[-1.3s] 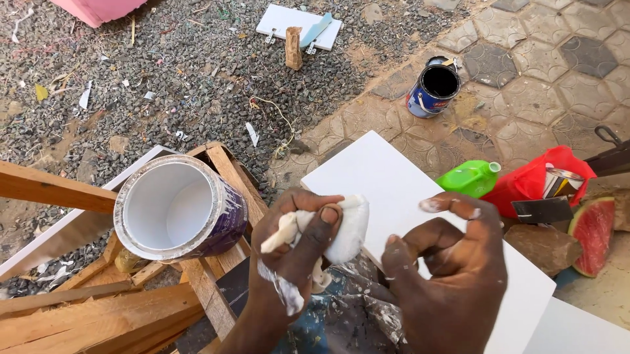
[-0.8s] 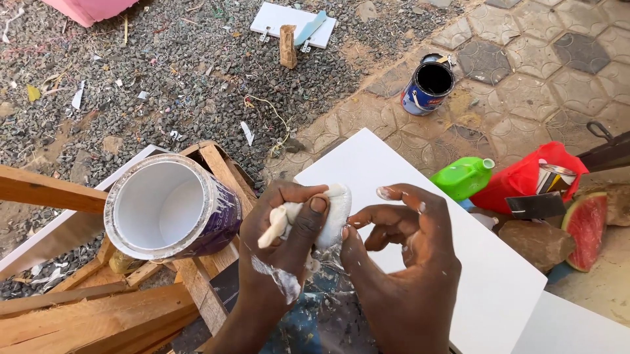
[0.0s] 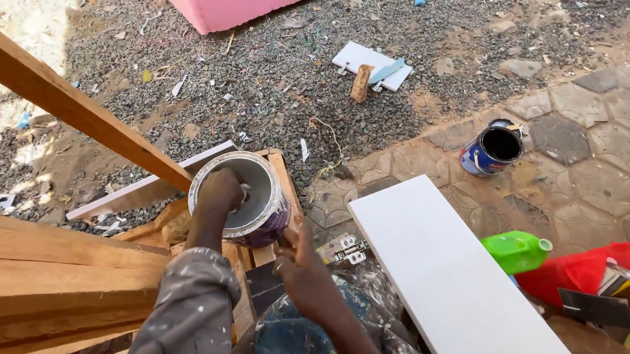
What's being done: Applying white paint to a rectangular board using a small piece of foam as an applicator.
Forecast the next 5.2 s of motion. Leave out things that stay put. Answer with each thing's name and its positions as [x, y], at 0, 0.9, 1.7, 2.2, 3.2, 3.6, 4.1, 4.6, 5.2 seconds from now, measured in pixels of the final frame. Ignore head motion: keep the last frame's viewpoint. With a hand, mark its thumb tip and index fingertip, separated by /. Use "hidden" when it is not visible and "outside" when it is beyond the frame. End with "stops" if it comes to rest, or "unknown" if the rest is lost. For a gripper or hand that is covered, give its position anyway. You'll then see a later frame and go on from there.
small white foam applicator: [242, 191] [445, 309] outside [392, 233] outside [373, 193] [440, 294] outside outside
white rectangular board with hinges: [448, 275] [448, 275] [456, 289] [449, 293] [449, 298] [456, 298] [457, 300] [450, 282] [446, 283]
left hand: [239, 198]/[246, 190] [457, 304]/[448, 300] outside [386, 244]/[401, 242] outside [382, 195]/[384, 197] [437, 349]/[463, 335] outside outside
right hand: [280, 259]/[297, 213] outside outside outside outside outside outside outside outside

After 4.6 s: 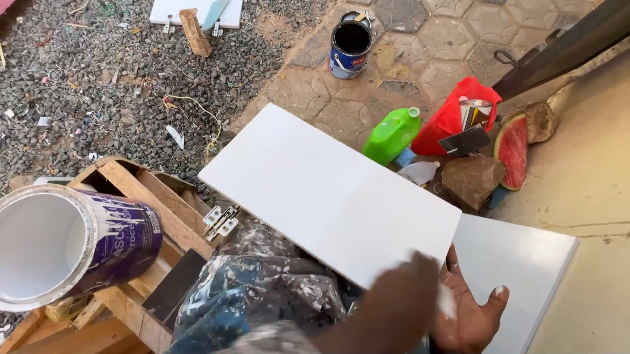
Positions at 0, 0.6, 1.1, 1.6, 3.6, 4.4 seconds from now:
small white foam applicator: [445, 300] [401, 270] [407, 330] [475, 204] [127, 206] hidden
left hand: [448, 276]/[417, 246] [388, 292]/[408, 264] [396, 329]/[416, 312] [456, 203]/[479, 202] [117, 201]/[123, 200] [52, 233]/[65, 220]
right hand: [499, 288]/[446, 244] [506, 284]/[454, 242] [516, 288]/[461, 243] [514, 286]/[461, 242] [504, 264]/[492, 249] [99, 297]/[116, 250]

